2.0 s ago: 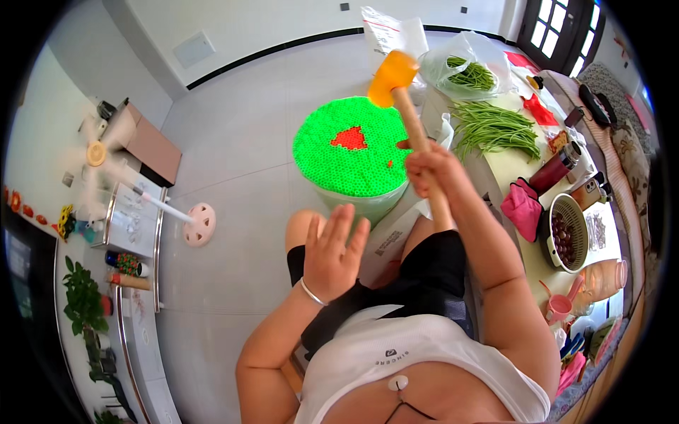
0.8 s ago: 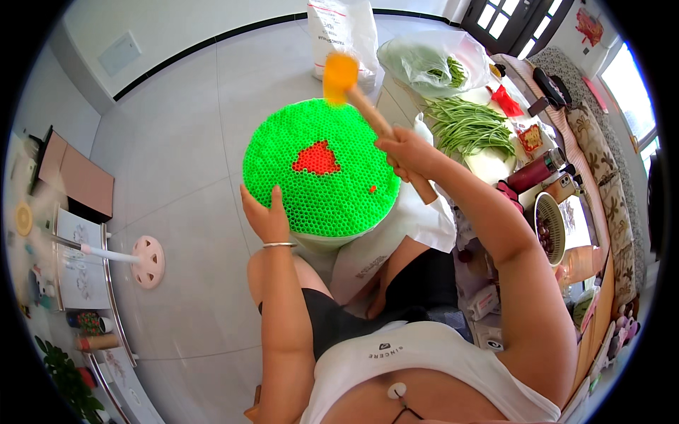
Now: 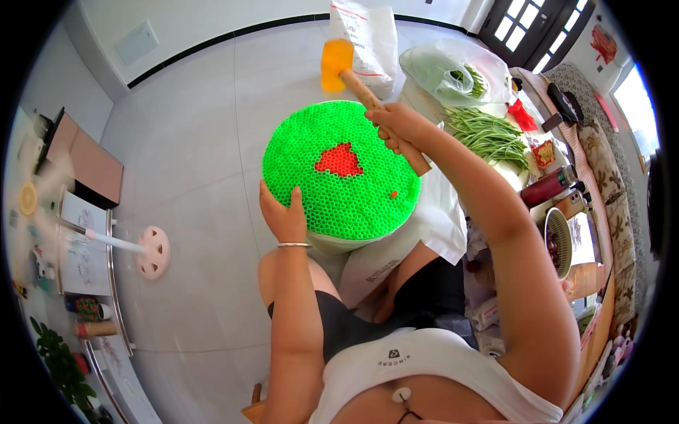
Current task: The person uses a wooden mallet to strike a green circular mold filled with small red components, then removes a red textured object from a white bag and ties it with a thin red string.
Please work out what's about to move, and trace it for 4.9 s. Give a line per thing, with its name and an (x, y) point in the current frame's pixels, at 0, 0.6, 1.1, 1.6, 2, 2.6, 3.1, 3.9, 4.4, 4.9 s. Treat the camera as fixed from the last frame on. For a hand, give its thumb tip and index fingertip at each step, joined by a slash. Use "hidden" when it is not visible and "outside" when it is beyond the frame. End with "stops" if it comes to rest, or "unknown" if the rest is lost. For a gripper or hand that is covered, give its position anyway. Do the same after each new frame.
wooden mallet with orange head: (363, 94) (333, 103) (315, 122) (293, 129) (320, 141) (317, 159) (310, 155) (339, 203) (406, 234) (428, 205)
round bundle of green and red tubes: (342, 173) (341, 174) (341, 173) (338, 175) (341, 175) (342, 175) (339, 176) (341, 174) (349, 175) (357, 176)
left hand: (295, 189)/(262, 180) (298, 189)/(266, 178) (279, 181)/(268, 177) (248, 194)/(269, 176) (252, 193)/(272, 174) (248, 196)/(275, 172) (238, 197)/(274, 169) (230, 209)/(264, 180) (238, 201)/(274, 173) (332, 201)/(290, 176)
right hand: (366, 114)/(375, 126) (336, 120)/(347, 128) (319, 141)/(332, 151) (311, 161)/(330, 173) (331, 164)/(349, 170) (331, 181)/(347, 185) (335, 187)/(352, 196) (364, 232)/(381, 238) (428, 280)/(433, 283) (442, 245)/(447, 252)

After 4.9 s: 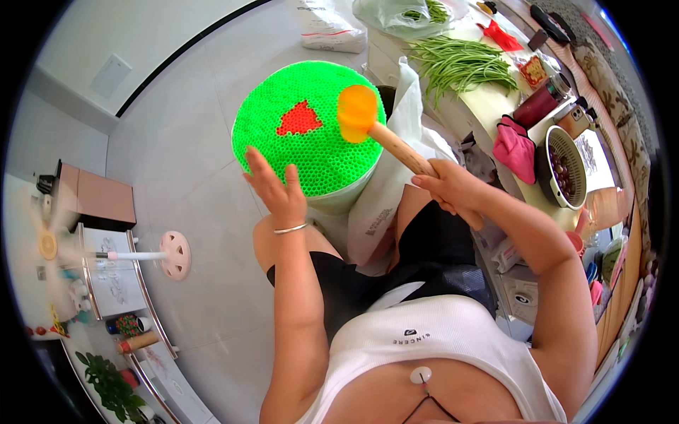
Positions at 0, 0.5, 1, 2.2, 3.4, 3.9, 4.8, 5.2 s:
wooden mallet with orange head: (392, 142) (412, 135) (405, 130) (425, 101) (311, 119) (285, 105) (328, 80) (364, 81)
round bundle of green and red tubes: (309, 131) (306, 134) (305, 134) (309, 129) (296, 134) stops
left hand: (293, 162)/(250, 150) (304, 162)/(263, 146) (298, 166)/(259, 150) (347, 175)/(337, 151) (343, 174)/(335, 155) (333, 172)/(335, 159) stops
right hand: (416, 181)/(427, 188) (432, 178)/(440, 187) (426, 165)/(435, 173) (438, 145)/(439, 143) (347, 144)/(358, 131) (322, 137)/(333, 122) (352, 106)/(367, 98) (384, 114)/(395, 111)

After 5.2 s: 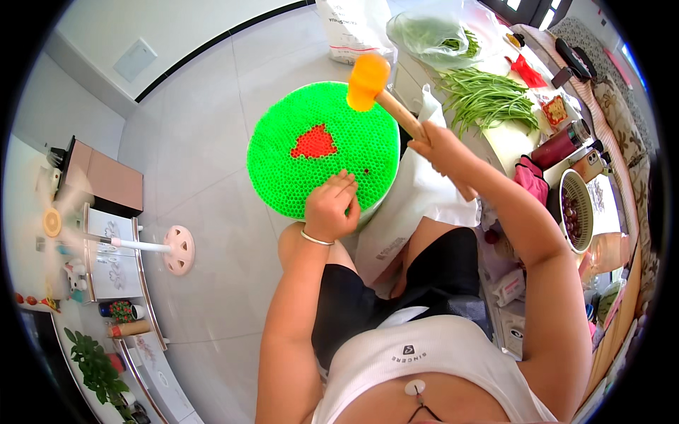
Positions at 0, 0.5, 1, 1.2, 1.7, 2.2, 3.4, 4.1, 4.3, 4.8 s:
wooden mallet with orange head: (395, 109) (400, 112) (404, 92) (387, 97) (342, 86) (306, 84) (301, 110) (429, 163) (432, 170) (354, 167)
left hand: (350, 193)/(356, 185) (350, 193)/(353, 185) (348, 193)/(354, 185) (349, 192)/(355, 183) (351, 193)/(355, 184) (355, 193)/(358, 184) (357, 194)/(359, 184) (333, 189)/(304, 155) (333, 186)/(307, 153) (303, 180)/(264, 168)
right hand: (410, 145)/(420, 142) (420, 144)/(431, 142) (408, 123)/(419, 126) (401, 124)/(414, 124) (346, 107)/(361, 104) (321, 107)/(336, 102) (316, 129)/(333, 123) (430, 202)/(433, 206) (431, 210)/(432, 211) (375, 202)/(390, 190)

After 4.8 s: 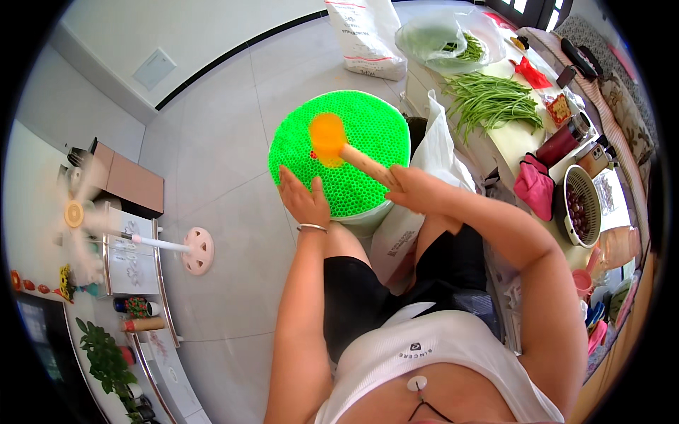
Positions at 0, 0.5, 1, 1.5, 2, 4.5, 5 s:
wooden mallet with orange head: (365, 163) (332, 140) (397, 141) (426, 171) (423, 172) (526, 162) (526, 162)
left hand: (319, 177)/(283, 167) (290, 184)/(270, 175) (302, 179)/(282, 170) (304, 178)/(290, 170) (304, 179)/(296, 173) (309, 178)/(299, 170) (311, 175)/(301, 168)
right hand: (385, 195)/(398, 185) (358, 174)/(370, 164) (408, 182)/(412, 183) (418, 203)/(418, 205) (416, 205)/(416, 206) unknown

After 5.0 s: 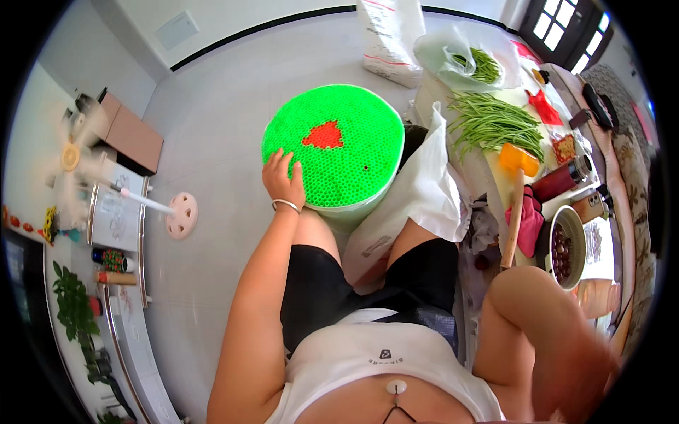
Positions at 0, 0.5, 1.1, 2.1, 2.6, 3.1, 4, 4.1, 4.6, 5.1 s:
white woven bag holding red tubes: (413, 199) (415, 204) (432, 203) (392, 219) (389, 221) (369, 228) (366, 237) (366, 233) (386, 223) (406, 201)
left hand: (300, 162)/(292, 153) (289, 164)/(284, 155) (428, 208)/(441, 193) (390, 196)/(385, 194) (358, 220)/(354, 215) (334, 246)/(332, 241) (356, 229)/(367, 195) (366, 228)/(383, 190) (277, 174)/(253, 172) (283, 174)/(276, 166)

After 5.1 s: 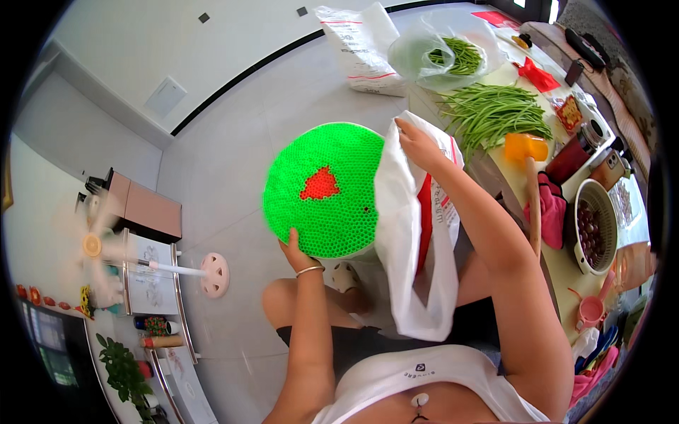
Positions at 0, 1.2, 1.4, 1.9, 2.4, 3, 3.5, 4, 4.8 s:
round bundle of green and red tubes: (329, 192) (329, 158) (321, 159) stops
white woven bag holding red tubes: (418, 228) (413, 232) (421, 231) (423, 222) (420, 224) (404, 217) (399, 216) (401, 223) (402, 231)
left hand: (291, 229)/(285, 220) (285, 151)/(264, 147) (315, 160)/(297, 145) (431, 261)/(428, 247) (370, 257)/(354, 211) (352, 287)/(348, 221) (365, 261)/(359, 219) (394, 242)/(380, 214) (368, 190)/(367, 180)
right hand: (395, 141)/(396, 122) (377, 150)/(394, 143) (387, 151)/(399, 142) (390, 157)/(392, 145) (463, 170)/(461, 158) (441, 171)/(433, 152) (450, 154)/(449, 146) (461, 174)/(459, 173) (450, 190)/(447, 178)

